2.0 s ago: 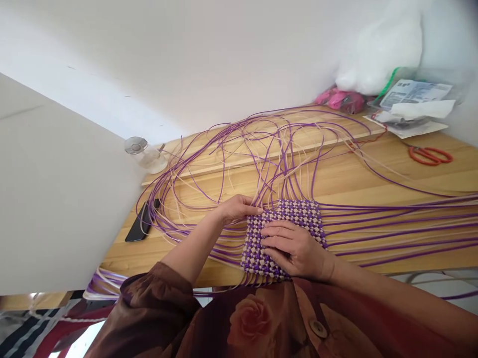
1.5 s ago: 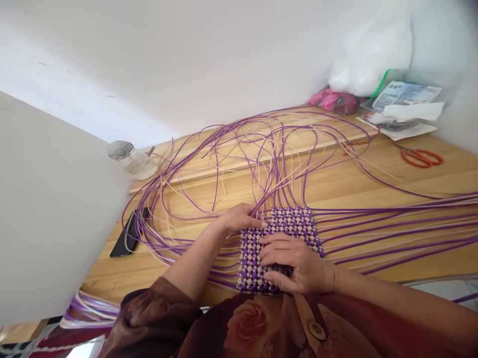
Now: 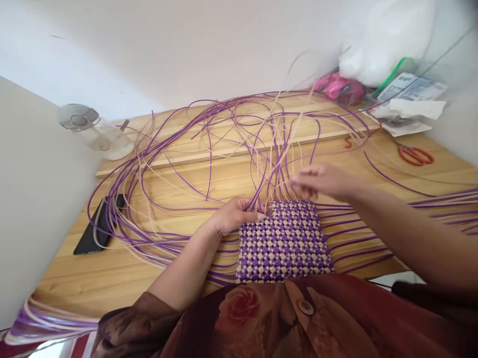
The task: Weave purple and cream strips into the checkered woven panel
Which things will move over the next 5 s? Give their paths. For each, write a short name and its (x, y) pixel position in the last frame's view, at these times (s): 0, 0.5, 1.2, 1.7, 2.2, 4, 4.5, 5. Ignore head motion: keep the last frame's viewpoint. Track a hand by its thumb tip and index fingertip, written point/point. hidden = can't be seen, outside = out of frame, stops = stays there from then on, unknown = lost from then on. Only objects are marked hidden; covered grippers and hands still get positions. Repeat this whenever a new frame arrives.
bunch of purple and cream strips: (275, 159) (268, 180) (286, 178) (279, 176) (276, 175) (295, 192) (343, 166) (309, 179)
left hand: (266, 218)/(269, 214) (258, 196)/(257, 217) (276, 222)/(272, 221) (274, 223)/(271, 220) (274, 222)/(272, 219) (275, 220)/(269, 215) (276, 220)/(268, 222) (276, 220)/(267, 221)
right hand: (289, 179)/(293, 187) (279, 216)/(271, 208) (276, 215)/(271, 206) (281, 196)/(283, 200) (286, 191)/(275, 190) (273, 204)/(278, 214) unknown

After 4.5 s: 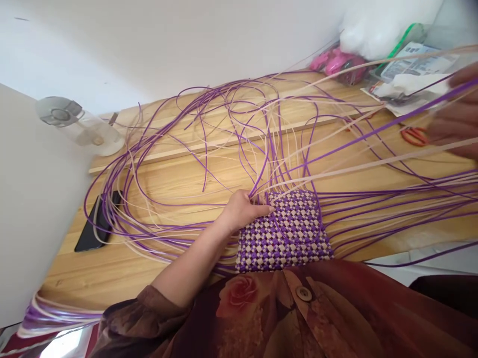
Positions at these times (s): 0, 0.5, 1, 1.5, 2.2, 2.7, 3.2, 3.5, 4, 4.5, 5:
bunch of purple and cream strips: (344, 149) (308, 166) hidden hidden hidden hidden hidden hidden hidden hidden hidden
long purple strip: hidden hidden (258, 174) (257, 84) (277, 226) (277, 233) (286, 232) (283, 230) (285, 230) (291, 234) (295, 231)
long cream strip: hidden hidden hidden hidden (274, 175) (266, 167) (279, 200) (276, 199) (280, 202) (284, 203) (285, 203)
left hand: (274, 209)/(266, 211) (275, 209)/(265, 210) (274, 209)/(265, 209) (274, 208)/(268, 209) (273, 210)/(267, 211) (277, 209)/(271, 206) (277, 208)/(269, 205) (276, 202)/(263, 208) (276, 202)/(260, 207) (284, 203)/(275, 215) (287, 211)/(285, 203)

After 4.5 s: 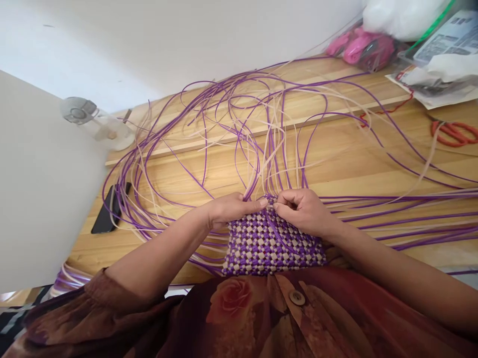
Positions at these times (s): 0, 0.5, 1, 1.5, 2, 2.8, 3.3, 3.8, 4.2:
long purple strip: (278, 237) (281, 235) (279, 232) (274, 232) (273, 231) (274, 215) (282, 175) (291, 134) (277, 167)
long cream strip: (275, 205) (276, 204) (275, 204) (275, 205) (276, 205) hidden hidden hidden (287, 208)
left hand: (272, 205)/(265, 216) (273, 214)/(275, 204) (271, 196)/(266, 206) (274, 203)/(273, 199) (272, 203)/(272, 204) stops
right hand: (278, 207)/(288, 214) (279, 206)/(290, 213) (279, 206)/(290, 214) (279, 209)/(290, 216) (281, 207)/(290, 214) (275, 196)/(285, 201) unknown

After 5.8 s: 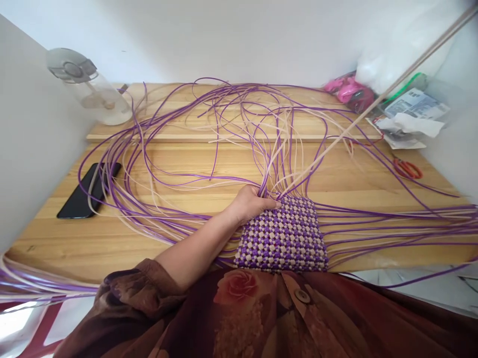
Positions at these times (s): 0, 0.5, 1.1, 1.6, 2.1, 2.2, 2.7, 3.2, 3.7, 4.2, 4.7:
long purple strip: hidden hidden hidden (283, 200) (288, 209) (286, 209) (284, 215) (289, 215) (294, 164) hidden hidden
long cream strip: (250, 162) (222, 146) (219, 187) hidden hidden hidden hidden hidden hidden hidden hidden
left hand: (283, 206)/(277, 205) (286, 206)/(278, 205) (284, 204)/(279, 196) (281, 204)/(277, 202) (279, 204)/(275, 205) (279, 204)/(274, 206) (282, 204)/(277, 205) (284, 202)/(281, 202) (285, 204)/(278, 207) (281, 195)/(278, 203) (279, 217)/(276, 212)

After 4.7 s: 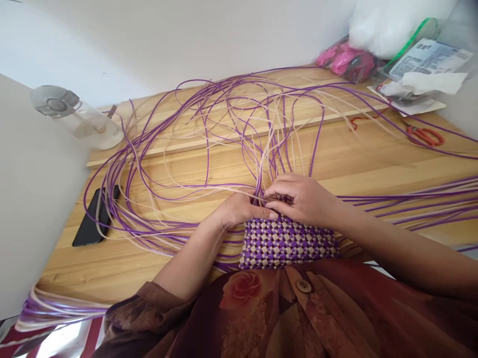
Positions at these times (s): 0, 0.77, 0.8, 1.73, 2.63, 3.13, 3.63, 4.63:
long cream strip: hidden (268, 183) (269, 181) (266, 179) (281, 180) (295, 147) (314, 103) (280, 197)
right hand: (270, 202)/(266, 201) (278, 182)/(266, 181) (280, 180)/(268, 179) (276, 189)/(264, 188) (289, 175)/(280, 176) unknown

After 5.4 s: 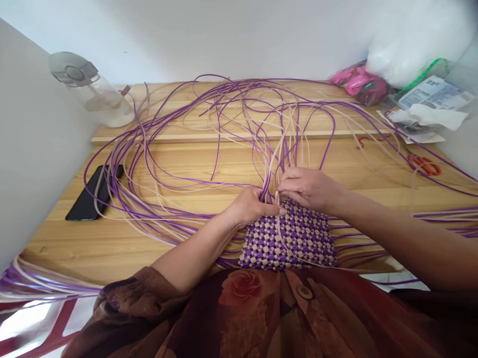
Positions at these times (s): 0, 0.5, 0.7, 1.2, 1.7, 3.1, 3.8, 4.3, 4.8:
long cream strip: (280, 229) (282, 233) (282, 233) (281, 227) hidden (290, 224) (293, 207) (281, 203) (292, 211)
left hand: (290, 213)/(274, 210) (292, 213)/(277, 209) (291, 211)/(279, 207) (286, 203)/(280, 206) (288, 204)/(273, 210) stops
right hand: (284, 191)/(281, 197) (276, 187)/(277, 189) (294, 204)/(295, 208) (287, 206)/(299, 215) (293, 213)/(308, 222) (315, 221)/(300, 225) (300, 198)/(296, 205) (285, 187)/(282, 189) (303, 217)/(301, 220)

